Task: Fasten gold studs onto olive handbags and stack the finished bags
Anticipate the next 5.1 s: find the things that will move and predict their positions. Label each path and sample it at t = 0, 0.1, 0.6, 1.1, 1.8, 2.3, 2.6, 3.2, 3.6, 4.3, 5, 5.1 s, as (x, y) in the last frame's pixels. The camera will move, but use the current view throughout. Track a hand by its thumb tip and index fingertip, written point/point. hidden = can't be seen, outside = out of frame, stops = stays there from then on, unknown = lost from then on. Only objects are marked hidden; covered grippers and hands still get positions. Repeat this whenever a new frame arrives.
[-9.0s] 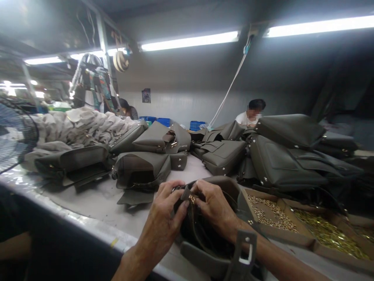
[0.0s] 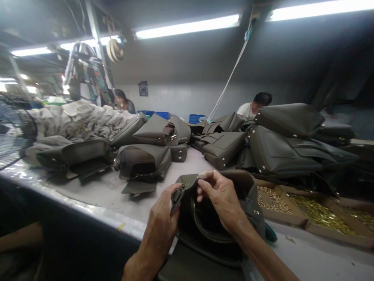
olive handbag: (213, 226) (214, 226) (216, 216) (215, 220) (211, 214) (212, 216) (215, 216) (217, 219) (219, 221) (224, 224) stops
left hand: (178, 200)/(180, 185) (179, 199)/(179, 185) (175, 189)/(174, 181) (172, 204)/(175, 197) (173, 197)/(177, 192) (175, 199)/(179, 193) (177, 200)/(180, 194) (180, 202)/(181, 194) (182, 202)/(181, 195) (186, 201)/(183, 196) (189, 204)/(185, 197) (189, 204)/(186, 197)
right hand: (197, 179)/(199, 179) (197, 179)/(199, 178) (196, 177)/(197, 177) (196, 207)/(197, 209) (183, 208)/(177, 214) (185, 211)/(180, 216) (187, 211)/(182, 215) (186, 212)/(189, 214) (187, 213)/(190, 212) (192, 211)/(196, 213) (193, 211)/(201, 213) (193, 210)/(202, 213)

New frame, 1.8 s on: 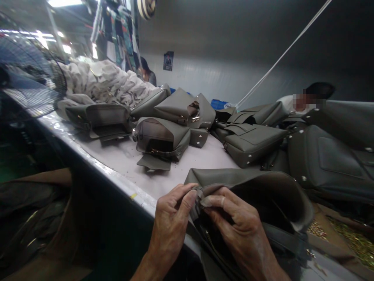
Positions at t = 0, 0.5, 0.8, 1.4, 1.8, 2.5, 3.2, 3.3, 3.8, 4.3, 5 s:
olive handbag: (248, 226) (247, 228) (251, 229) (250, 231) (250, 233) (255, 238) (255, 239) (254, 240) (258, 244) (200, 224) (201, 240)
left hand: (198, 189)/(200, 182) (199, 191)/(203, 185) (201, 193)/(204, 186) (204, 196)/(205, 186) (208, 197)/(203, 186) (210, 196)/(204, 188) (214, 201)/(207, 189) (214, 201)/(207, 190) (219, 216)/(211, 195) (215, 159)/(214, 151) (217, 181)/(208, 195)
right hand: (208, 205)/(200, 210) (209, 208)/(203, 213) (210, 209)/(204, 212) (208, 209)/(213, 212) (208, 210)/(213, 210) (215, 209)/(219, 213) (215, 210)/(226, 215) (216, 208)/(227, 216) (220, 214)/(227, 219) (256, 175)/(262, 154) (221, 195)/(222, 174)

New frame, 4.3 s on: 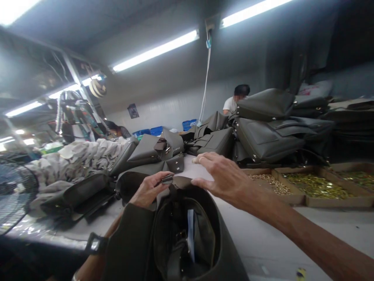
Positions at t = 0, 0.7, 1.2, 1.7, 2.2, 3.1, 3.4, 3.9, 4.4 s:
olive handbag: (181, 238) (185, 251) (182, 267) (181, 268) (177, 260) (180, 246) (177, 241) (177, 254) (176, 252)
left hand: (172, 181)/(174, 174) (175, 197)/(179, 211) (175, 212)/(176, 221) (176, 218)/(176, 223) (174, 220)/(176, 222) (172, 212)/(176, 209) (176, 222)/(179, 213) (171, 214)/(179, 210) (172, 216)/(175, 215)
right hand: (193, 180)/(193, 164) (192, 205)/(187, 188) (188, 231)/(177, 213) (190, 240)/(180, 210) (189, 240)/(177, 213) (177, 232)/(179, 202) (173, 236)/(178, 203) (178, 231)/(176, 207) (181, 232)/(177, 208)

